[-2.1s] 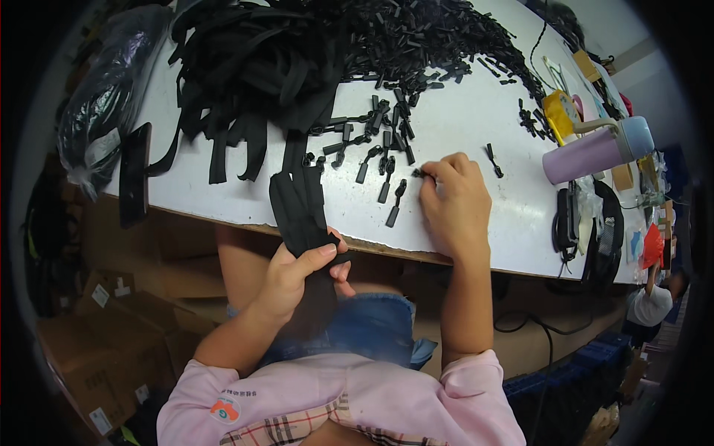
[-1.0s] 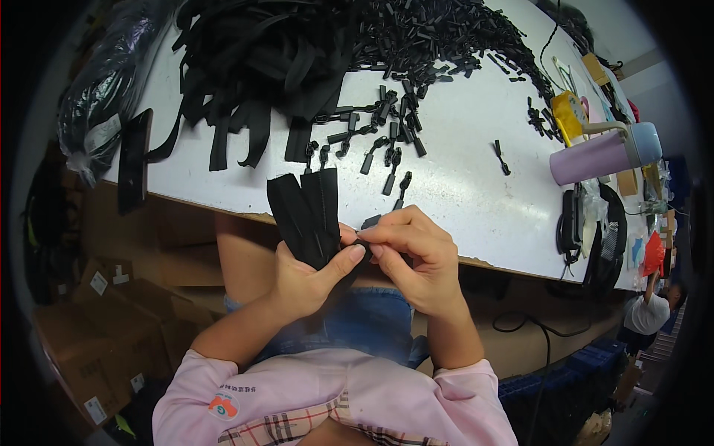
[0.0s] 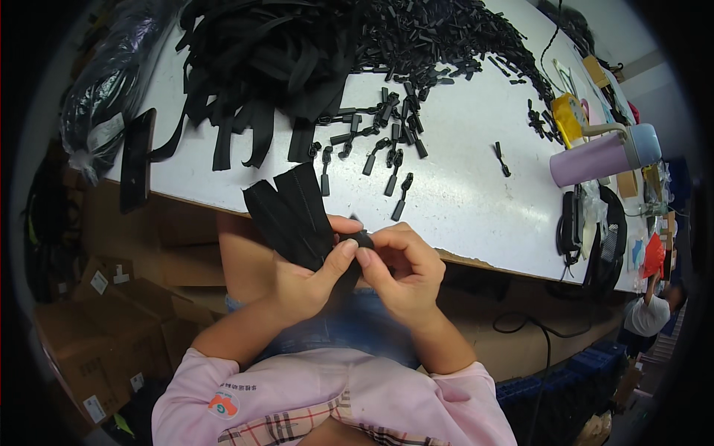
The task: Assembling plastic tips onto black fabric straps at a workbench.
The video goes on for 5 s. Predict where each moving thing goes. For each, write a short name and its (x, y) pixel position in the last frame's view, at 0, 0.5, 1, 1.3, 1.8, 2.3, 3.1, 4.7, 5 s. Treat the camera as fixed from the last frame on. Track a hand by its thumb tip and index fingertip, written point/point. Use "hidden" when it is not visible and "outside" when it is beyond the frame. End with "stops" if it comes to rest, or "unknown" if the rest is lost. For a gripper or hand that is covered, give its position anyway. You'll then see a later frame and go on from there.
bundle of black zipper straps: (301, 226) (303, 222) (301, 229) (294, 222) (320, 217) (303, 232) (313, 220) (306, 221) (304, 219)
black zipper slider with pull tab: (403, 197) (403, 197) (403, 197) (403, 197) (403, 197) (403, 197) (367, 249) hidden (357, 220)
left hand: (353, 247)/(351, 221) (349, 253)/(356, 238) (347, 254)/(353, 234) (346, 248)/(346, 240) (347, 257)/(346, 232) (350, 261)/(347, 245) (358, 254)/(358, 244) (352, 259)/(357, 247) (351, 246)/(356, 230)
right hand: (365, 249)/(367, 242) (367, 255)/(367, 252) (363, 255)/(358, 255) (353, 255)/(357, 247) (333, 262)/(338, 249) (359, 257)/(361, 258) (380, 250)/(373, 243) (371, 258)/(370, 258) (361, 249)/(365, 247)

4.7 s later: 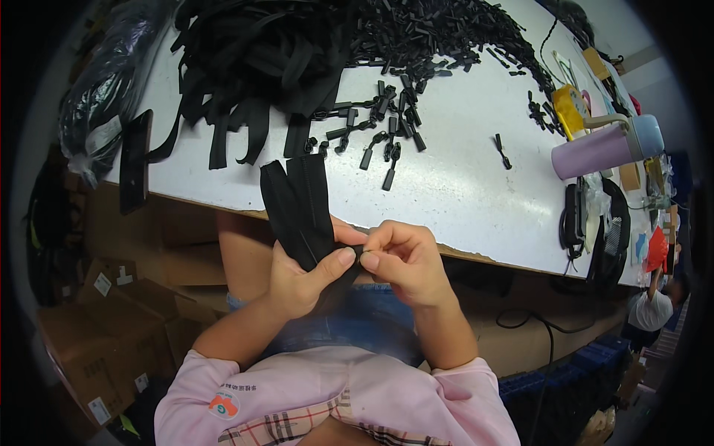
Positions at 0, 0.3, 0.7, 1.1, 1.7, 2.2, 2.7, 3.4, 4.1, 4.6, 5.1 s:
bundle of black zipper straps: (303, 217) (301, 216) (297, 219) (290, 213) (307, 212) (301, 258) (290, 201) (308, 203) (313, 210) (322, 213) (300, 214)
black zipper slider with pull tab: (392, 167) (392, 167) (392, 167) (392, 167) (392, 167) (392, 167) (406, 193) (424, 177) (364, 215) stops
black zipper slider with pull tab: (392, 137) (392, 137) (392, 137) (392, 137) (392, 137) (392, 137) (397, 167) stops
left hand: (350, 255)/(355, 243) (349, 242)/(354, 225) (353, 251)/(351, 235) (340, 240)/(339, 234) (346, 260)/(345, 237) (347, 257)/(351, 245) (325, 224)/(336, 217) (344, 234)/(348, 223) (360, 239)/(357, 228) (359, 243)/(356, 233) (352, 241)/(351, 219)
right hand: (369, 254)/(369, 253) (360, 245)/(364, 242) (361, 252)/(356, 253) (344, 257)/(351, 250) (347, 248)/(352, 237) (359, 237)/(356, 231) (412, 200)/(411, 171) (423, 184)/(432, 179) (380, 238)/(379, 229) (381, 239)/(376, 229) (366, 242)/(371, 234)

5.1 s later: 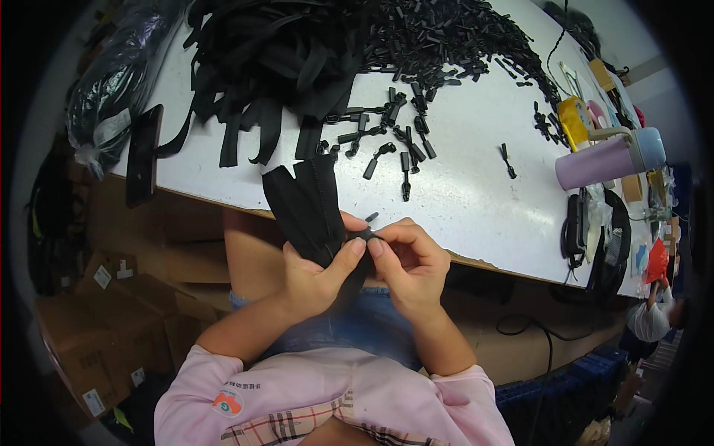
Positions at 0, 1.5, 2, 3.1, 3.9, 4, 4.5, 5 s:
bundle of black zipper straps: (310, 215) (313, 216) (290, 194) (315, 208) (336, 214) (331, 212) (312, 205) (313, 210)
black zipper slider with pull tab: (405, 176) (405, 176) (405, 176) (405, 176) (376, 219) (376, 217) hidden hidden
left hand: (360, 243)/(360, 222) (360, 246)/(364, 234) (334, 222)/(342, 226) (347, 232)/(354, 232) (364, 248)/(362, 238) (363, 248)/(361, 237) (358, 242)/(361, 223) (362, 244)/(367, 228)
right hand: (373, 245)/(379, 237) (374, 251)/(372, 251) (340, 278)/(347, 266) (390, 225)/(399, 205) (383, 248)/(381, 234) (381, 247)/(378, 233) (375, 246)/(377, 243) (375, 245)/(376, 243)

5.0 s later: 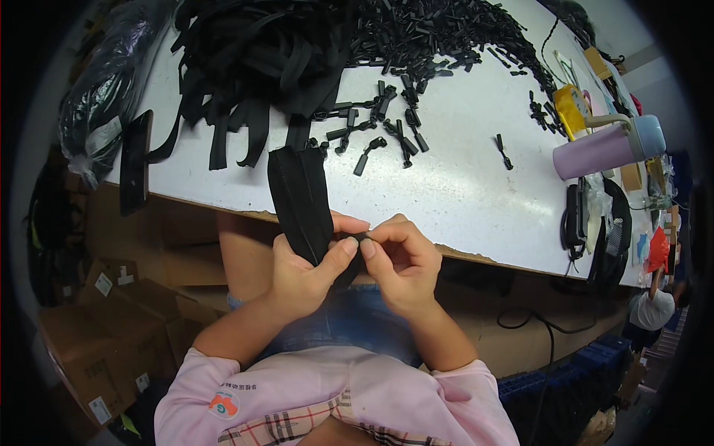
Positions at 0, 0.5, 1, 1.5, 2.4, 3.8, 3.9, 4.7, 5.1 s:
bundle of black zipper straps: (302, 210) (310, 215) (310, 219) (318, 221) (319, 222) (268, 201) (268, 199) (347, 227) (321, 211)
black zipper slider with pull tab: hidden hidden (355, 234) (367, 232) (370, 230) hidden hidden hidden hidden
left hand: (353, 243)/(359, 225) (351, 257)/(357, 239) (353, 262)/(354, 243) (354, 260)/(352, 247) (355, 262)/(356, 247) (324, 226)/(325, 224) (318, 220)/(321, 218) (363, 274)/(358, 271) (324, 211)/(355, 243)
right hand: (367, 243)/(369, 241) (364, 256)/(363, 258) (365, 255)/(368, 245) (368, 256)/(374, 247) (369, 258)/(376, 251) (336, 270)/(346, 261) (333, 274)/(343, 264) (364, 202)/(366, 173) (402, 271)/(391, 262)

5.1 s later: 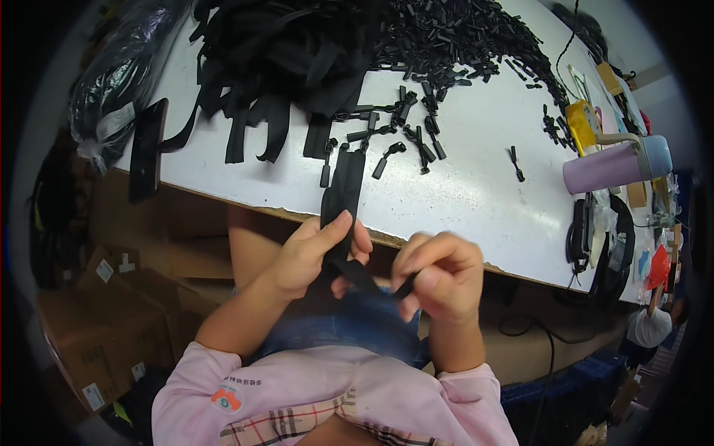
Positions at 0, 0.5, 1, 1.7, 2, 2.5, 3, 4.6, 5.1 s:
bundle of black zipper straps: (340, 212) (358, 206) (360, 219) (323, 205) (336, 219) (356, 234) (364, 233) (345, 233) (343, 248)
handful of black zipper sliders: hidden hidden (440, 43) (434, 67) (426, 112) (434, 133) (426, 129) stops
left hand: (341, 212)/(369, 246) (346, 214)/(375, 252) (371, 249)/(372, 252) (332, 220)/(349, 229) (345, 231)/(355, 249) (367, 247)/(375, 264) (382, 256)/(385, 260) (380, 250)/(377, 241) (378, 257)/(376, 248)
right hand: (418, 276)/(409, 267) (358, 255)/(362, 247) (386, 217)/(391, 204) (406, 60)/(422, 39) (406, 110)/(426, 70) (440, 185)/(451, 137) (400, 252)/(402, 249) (398, 250)/(405, 238) (394, 252)/(399, 242)

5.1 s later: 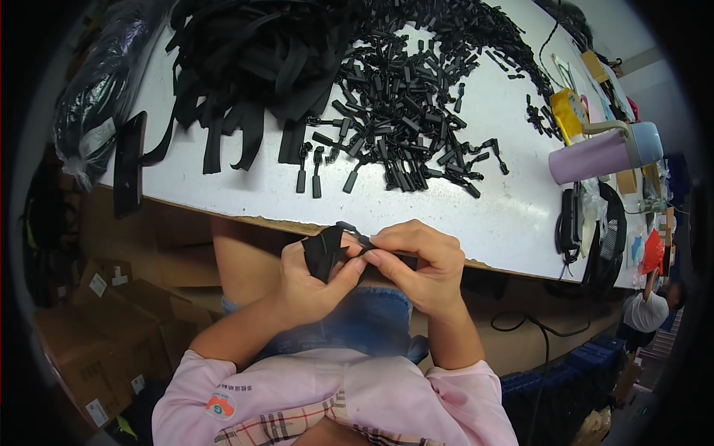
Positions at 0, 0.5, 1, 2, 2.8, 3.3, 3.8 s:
bundle of black zipper straps: (324, 252) (304, 244) (307, 231) (299, 228) (303, 235) (306, 226) (307, 229)
black zipper slider with pull tab: hidden hidden hidden hidden hidden (392, 175) (401, 199)
left hand: (359, 259)/(356, 250) (352, 254)/(350, 234) (354, 256)/(358, 240) (337, 249)/(338, 248) (343, 258)/(345, 243) (335, 239)/(344, 235) (347, 246)/(348, 234)
right hand: (375, 254)/(379, 244) (365, 255)/(370, 246) (363, 254)/(366, 251) (349, 256)/(353, 249) (358, 256)/(358, 254) (389, 210)/(393, 189) (405, 231)/(400, 218)

